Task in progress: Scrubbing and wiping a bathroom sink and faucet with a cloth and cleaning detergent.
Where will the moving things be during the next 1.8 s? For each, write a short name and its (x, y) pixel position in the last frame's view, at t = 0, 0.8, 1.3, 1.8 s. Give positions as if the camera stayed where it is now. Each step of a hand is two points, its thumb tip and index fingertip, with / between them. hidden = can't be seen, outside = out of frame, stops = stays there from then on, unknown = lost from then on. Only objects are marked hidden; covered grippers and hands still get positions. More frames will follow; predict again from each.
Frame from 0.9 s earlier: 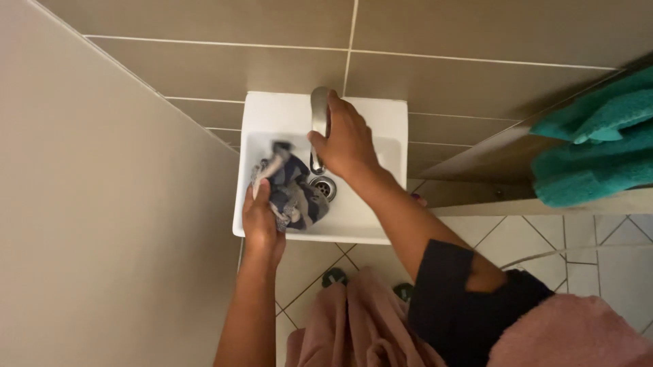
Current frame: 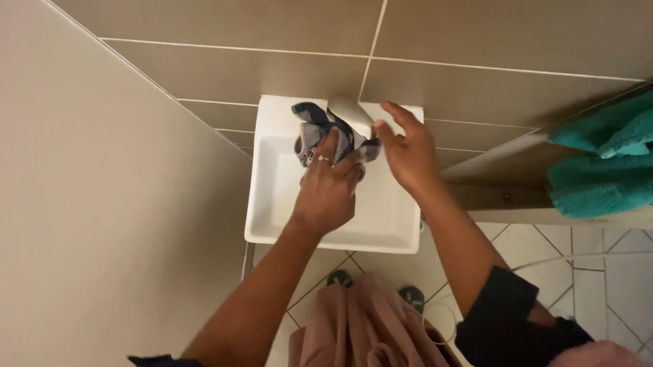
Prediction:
blue and grey striped cloth: (329, 138) (332, 138) (345, 181) (392, 214)
left hand: (348, 181)/(359, 166) (363, 193)/(358, 181) (375, 224)/(369, 218) (372, 192)/(381, 193)
right hand: (373, 124)/(379, 102) (389, 135)/(386, 125) (409, 179)/(402, 171) (462, 204)/(442, 196)

